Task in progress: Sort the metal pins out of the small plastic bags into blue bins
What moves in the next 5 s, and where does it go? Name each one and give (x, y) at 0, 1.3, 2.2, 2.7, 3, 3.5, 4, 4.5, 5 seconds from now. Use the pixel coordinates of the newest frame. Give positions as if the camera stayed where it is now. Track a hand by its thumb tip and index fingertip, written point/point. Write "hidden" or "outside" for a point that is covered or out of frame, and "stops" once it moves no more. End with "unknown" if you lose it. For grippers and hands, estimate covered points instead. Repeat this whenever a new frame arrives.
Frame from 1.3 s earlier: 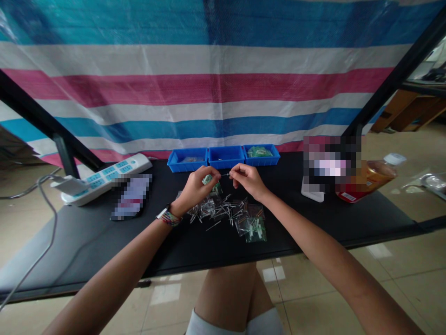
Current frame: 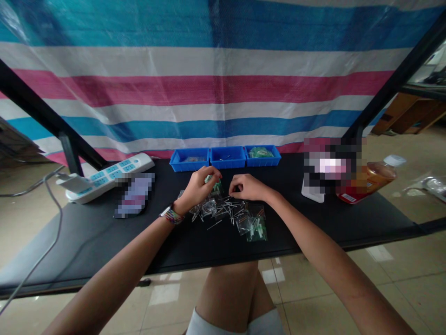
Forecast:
thin metal pin: hidden (228, 177) (227, 175) (228, 175) (234, 155) hidden hidden hidden hidden
right hand: (232, 195)/(230, 196) (232, 174)/(232, 172) (230, 171)/(232, 177) (230, 176)/(234, 174) (239, 163)/(238, 156) (230, 198)/(228, 197) (229, 199)/(227, 200) (227, 178)/(228, 178) (227, 175)/(231, 174)

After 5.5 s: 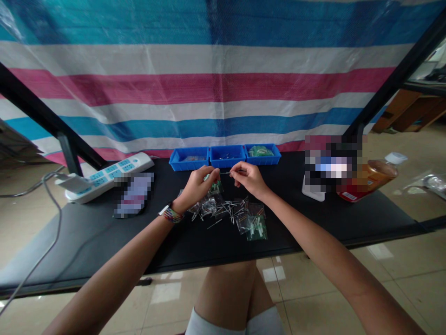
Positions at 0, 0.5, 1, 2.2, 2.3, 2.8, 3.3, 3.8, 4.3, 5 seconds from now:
thin metal pin: hidden hidden hidden hidden (225, 200) (225, 188) (224, 176) (226, 171) (226, 173) (232, 164)
right hand: (229, 173)/(232, 174) (229, 171)/(231, 173) (230, 174)/(233, 173) (229, 202)/(228, 202) (229, 201)/(227, 201) (230, 192)/(225, 190) (226, 175)/(229, 175) (230, 172)/(234, 172) (229, 171)/(233, 174) (236, 164)/(239, 164)

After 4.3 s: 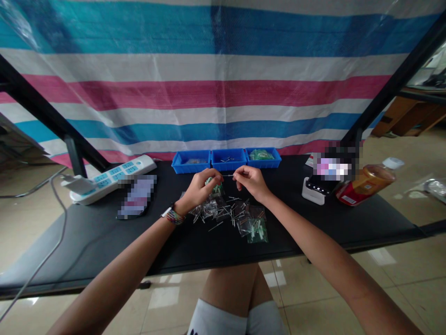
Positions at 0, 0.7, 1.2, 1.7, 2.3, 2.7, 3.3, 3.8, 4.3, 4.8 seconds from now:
thin metal pin: (228, 176) (233, 167) hidden hidden hidden hidden hidden hidden hidden hidden
small clear bag of pale green parts: (210, 181) (210, 181) (210, 181) (215, 181) (218, 181) (227, 175) (223, 175) (228, 171) (225, 170) (253, 151)
left hand: (222, 176)/(221, 184) (220, 176)/(221, 182) (218, 189)/(222, 181) (217, 181)/(221, 176) (222, 183)/(219, 179) (223, 179)/(220, 176) (221, 175)/(222, 176) (219, 176)/(228, 171) (221, 173)/(218, 175) (221, 175)/(222, 176)
right hand: (230, 174)/(235, 177) (237, 167)/(241, 167) (239, 172)/(236, 171) (227, 186)/(225, 181) (222, 190)/(226, 185) (227, 179)/(232, 178) (230, 174)/(226, 173) (230, 172)/(233, 179) (234, 169)/(229, 169) (254, 153)/(256, 155)

